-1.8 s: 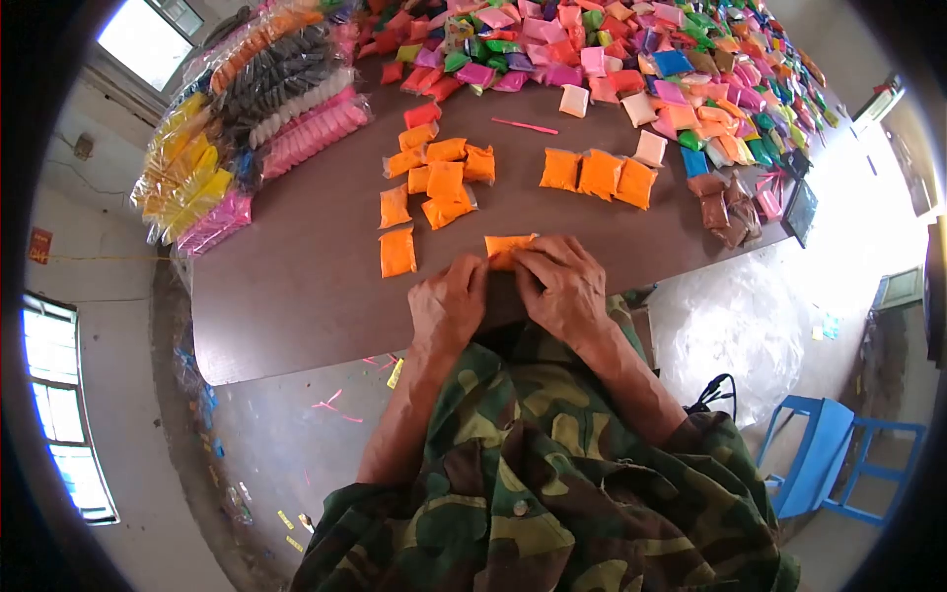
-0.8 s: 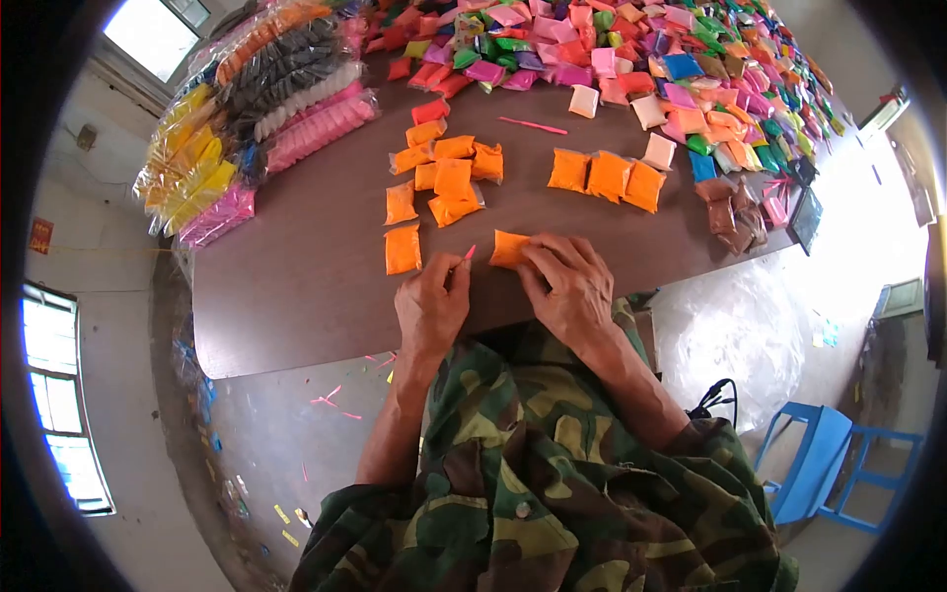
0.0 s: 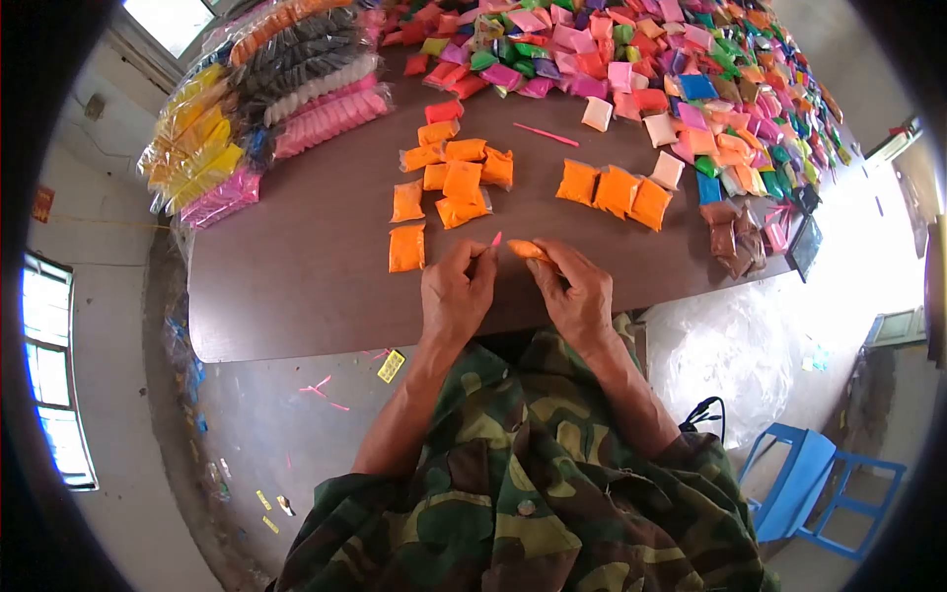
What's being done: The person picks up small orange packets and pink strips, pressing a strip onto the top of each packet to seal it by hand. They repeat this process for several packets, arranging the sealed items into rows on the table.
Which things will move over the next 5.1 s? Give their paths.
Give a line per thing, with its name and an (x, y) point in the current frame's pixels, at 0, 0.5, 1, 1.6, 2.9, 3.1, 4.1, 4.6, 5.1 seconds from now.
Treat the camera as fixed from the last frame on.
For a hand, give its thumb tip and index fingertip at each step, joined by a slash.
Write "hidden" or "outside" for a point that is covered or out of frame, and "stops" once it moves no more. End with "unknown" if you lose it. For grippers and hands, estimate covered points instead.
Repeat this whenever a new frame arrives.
orange packet: (528, 250) (531, 245) (525, 243) (558, 244) (543, 246) (545, 245) (582, 171) stops
pink plastic strip: (496, 240) (530, 240) (470, 248) (478, 254) stops
left hand: (494, 251)/(486, 257) (518, 252)/(509, 257) (465, 256)/(458, 264) (473, 264)/(465, 268) stops
right hand: (534, 262)/(538, 240) (540, 255)/(542, 239) (541, 254)/(530, 236) (512, 309)/(529, 259) (524, 293)/(542, 249) (527, 294)/(542, 252) (582, 199)/(582, 184) stops

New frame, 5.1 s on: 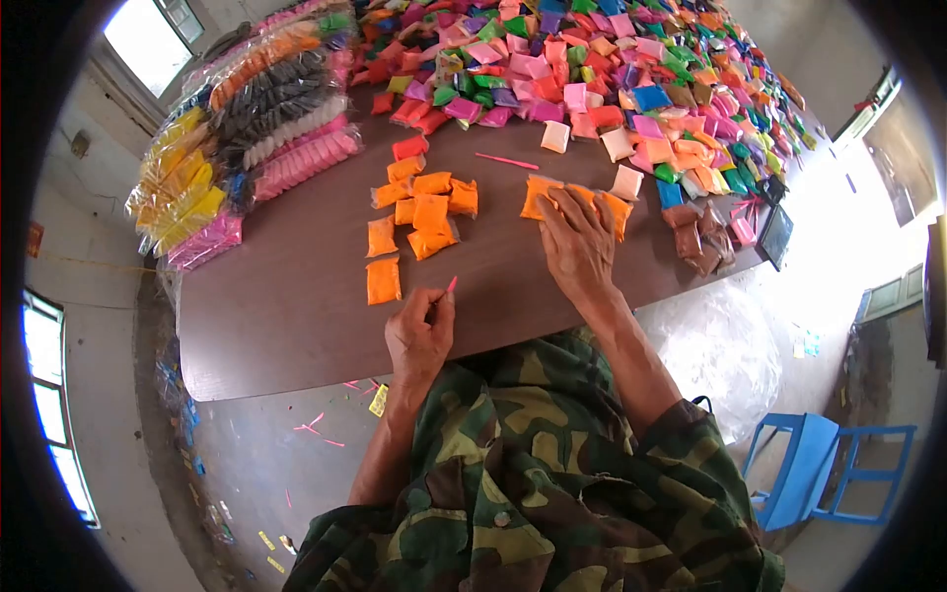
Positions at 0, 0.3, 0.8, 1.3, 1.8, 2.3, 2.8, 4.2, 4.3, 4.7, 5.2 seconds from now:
orange packet: (434, 240) (434, 240) (432, 241) (472, 276) (473, 275) (475, 274) (476, 273) (512, 293) (514, 293) stops
pink plastic strip: (451, 286) (436, 282) (430, 280) (431, 281) (434, 280) (433, 281) (436, 280) (503, 276) (508, 275) (512, 276) (525, 275)
left hand: (448, 294)/(440, 300) (434, 293)/(428, 297) (427, 293)/(422, 297) (428, 291)/(423, 295) (432, 291)/(426, 294) (432, 291)/(425, 296) (432, 292)/(426, 295) (491, 278)/(485, 275) (494, 278)/(488, 275) (499, 273)/(491, 272) (517, 269)/(507, 265)
right hand: (547, 222)/(543, 202) (490, 245)/(483, 224) (441, 260)/(435, 238) (468, 318)/(469, 266) (462, 325)/(470, 265) (462, 323)/(475, 257) (465, 319)/(478, 257) (507, 316)/(508, 294) (508, 315)/(509, 295) (510, 318)/(511, 293) (513, 324)/(512, 297)

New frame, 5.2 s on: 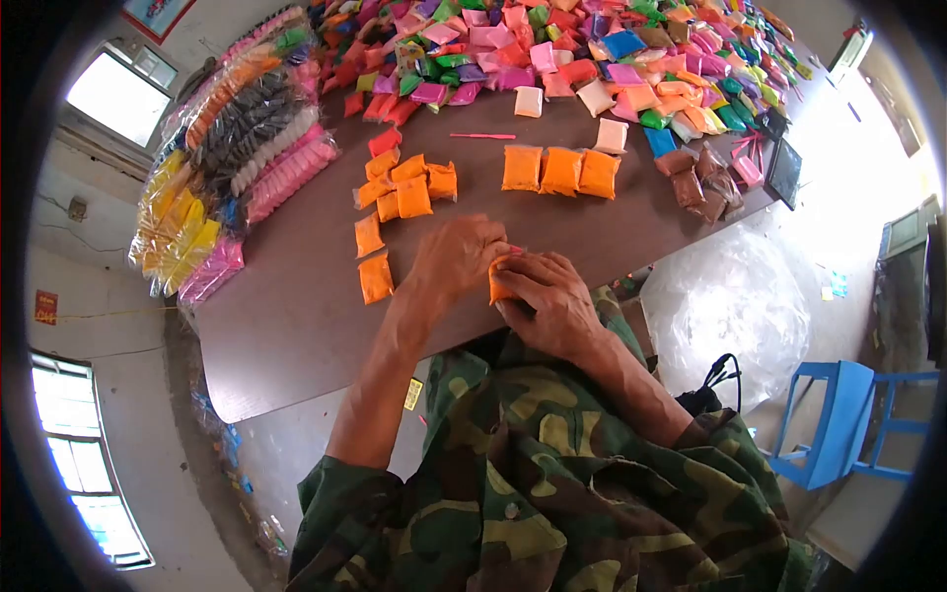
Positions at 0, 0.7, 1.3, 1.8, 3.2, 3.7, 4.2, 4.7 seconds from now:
orange packet: (505, 278) (504, 279) (500, 282) (489, 258) (501, 268) stops
pink plastic strip: (513, 250) (495, 251) (485, 258) (462, 260) (484, 275) (470, 266) (503, 252) (499, 244)
left hand: (503, 245)/(494, 243) (484, 251)/(473, 249) (476, 261)/(467, 265) (455, 271)/(451, 265) (480, 284)/(476, 282) (469, 277)/(464, 274) (495, 255)/(491, 251) (491, 255)/(490, 252)
right hand: (507, 303)/(500, 275) (509, 307)/(502, 282) (502, 313)/(496, 281) (495, 262)/(500, 247) (514, 267)/(521, 261) stops

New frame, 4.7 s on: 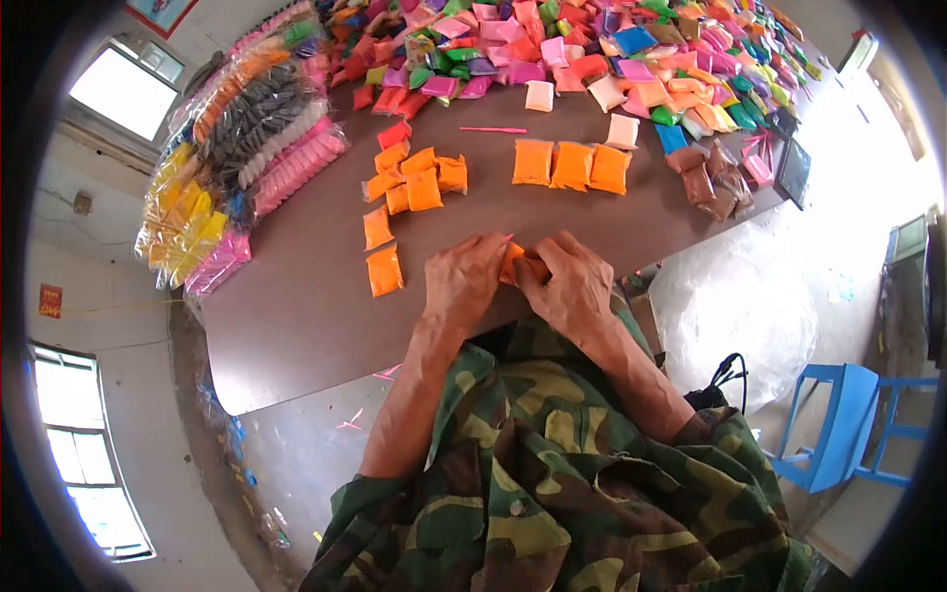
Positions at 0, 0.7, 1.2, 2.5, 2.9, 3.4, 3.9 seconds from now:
pink plastic strip: (509, 238) (488, 247) (488, 258) (475, 273) (470, 275) (476, 268) (454, 264)
left hand: (501, 249)/(500, 246) (483, 256)/(479, 251) (478, 268)/(474, 264) (474, 285)/(469, 284) (469, 287)/(464, 285) (472, 276)/(468, 278) (459, 269)/(452, 275)
right hand: (527, 264)/(535, 259) (525, 263)/(528, 249) (519, 267)/(522, 247) (521, 269)/(532, 255) (521, 270)/(538, 267) (517, 272)/(512, 260) (516, 271)/(515, 259)

